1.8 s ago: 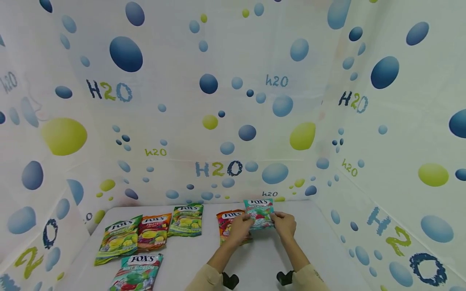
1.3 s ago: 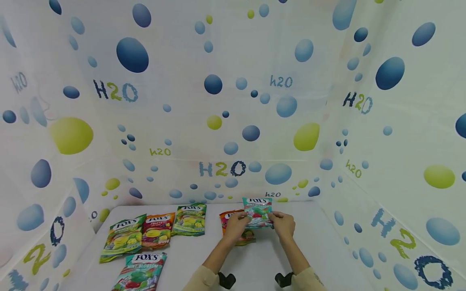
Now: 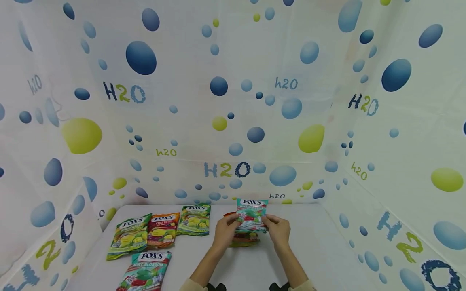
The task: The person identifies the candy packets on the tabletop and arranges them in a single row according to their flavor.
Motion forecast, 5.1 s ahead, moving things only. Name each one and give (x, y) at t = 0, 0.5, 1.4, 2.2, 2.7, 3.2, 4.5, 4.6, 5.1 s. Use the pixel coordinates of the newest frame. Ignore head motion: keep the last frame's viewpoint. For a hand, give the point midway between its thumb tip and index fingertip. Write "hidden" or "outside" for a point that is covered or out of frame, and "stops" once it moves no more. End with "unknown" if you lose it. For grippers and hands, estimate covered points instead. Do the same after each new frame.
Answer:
teal Fox's mint candy packet: (251, 216) (246, 218) (240, 222) (234, 229) (230, 233) (224, 237) (208, 249) (207, 250) (202, 256)
left hand: (233, 218) (228, 219) (219, 224) (213, 231) (208, 235) (202, 239) (184, 253) (183, 254) (179, 262)
right hand: (258, 216) (253, 219) (246, 224) (240, 231) (237, 235) (231, 239) (213, 252) (212, 253) (207, 260)

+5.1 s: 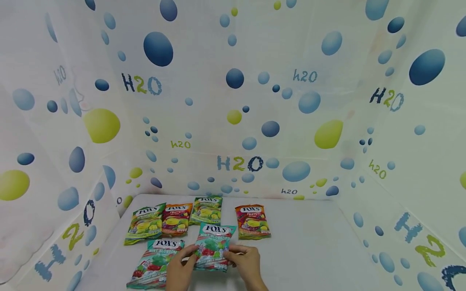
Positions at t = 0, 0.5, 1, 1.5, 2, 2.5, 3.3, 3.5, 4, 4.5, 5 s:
teal Fox's mint candy packet: (214, 247) (209, 251) (204, 256) (200, 260) (198, 263) (198, 265) (198, 265) (197, 265) (194, 266) stops
left hand: (192, 251) (188, 257) (183, 262) (178, 266) (176, 271) (178, 271) (176, 273) (173, 272) (167, 266) (158, 259) (145, 251)
right hand: (219, 250) (215, 256) (210, 261) (205, 265) (203, 267) (203, 269) (208, 267) (208, 266) (211, 257) (205, 247) (191, 243)

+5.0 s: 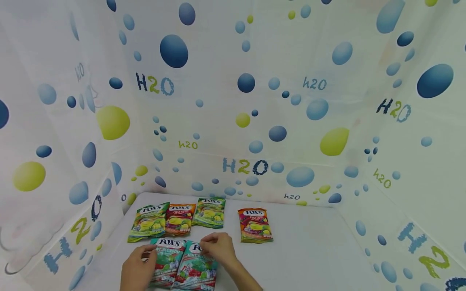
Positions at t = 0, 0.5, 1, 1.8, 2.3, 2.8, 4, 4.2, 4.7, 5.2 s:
green Fox's candy packet: (149, 222) (149, 222) (149, 222) (149, 222) (149, 221) (150, 221) (151, 221) (152, 220) (153, 216) (157, 214)
left hand: (149, 249) (142, 245) (135, 242) (130, 236) (127, 234) (129, 229) (129, 222) (131, 222) (129, 221) (133, 218)
right hand: (195, 243) (182, 238) (177, 236) (171, 230) (164, 228) (160, 225) (154, 222) (155, 221) (160, 213) (166, 211)

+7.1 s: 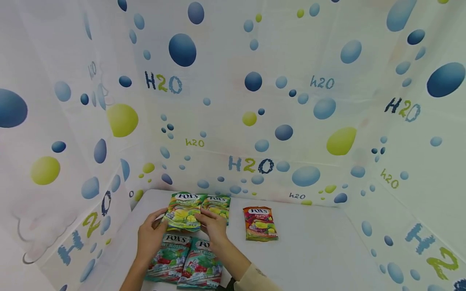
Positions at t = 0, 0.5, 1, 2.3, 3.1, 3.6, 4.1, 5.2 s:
green Fox's candy packet: (186, 212) (193, 214) (201, 217) (218, 230) (225, 238) (229, 243) (234, 250) (241, 261)
left hand: (161, 213) (168, 215) (178, 219) (195, 230) (202, 239) (207, 243) (212, 252) (220, 266)
right hand: (192, 211) (200, 213) (209, 219) (226, 230) (233, 238) (237, 243) (241, 250) (247, 265)

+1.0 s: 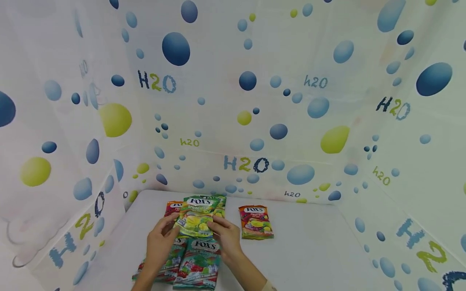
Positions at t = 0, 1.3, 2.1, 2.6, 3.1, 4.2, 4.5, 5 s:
green Fox's candy packet: (197, 217) (213, 229) (221, 237) (225, 242) (230, 249) (237, 260) (237, 262) (239, 264)
left hand: (173, 219) (191, 230) (198, 238) (203, 243) (207, 251) (216, 265) (218, 267) (219, 269)
right hand: (205, 218) (221, 229) (229, 237) (233, 242) (237, 249) (243, 263) (244, 266) (245, 268)

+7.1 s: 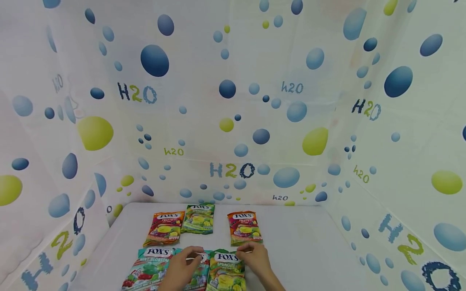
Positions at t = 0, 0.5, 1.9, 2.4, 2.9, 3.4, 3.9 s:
left hand: (198, 253) (195, 247) (183, 235) (182, 233) (183, 230) (184, 228) (186, 226)
right hand: (231, 252) (221, 242) (210, 230) (209, 230) (208, 224) stops

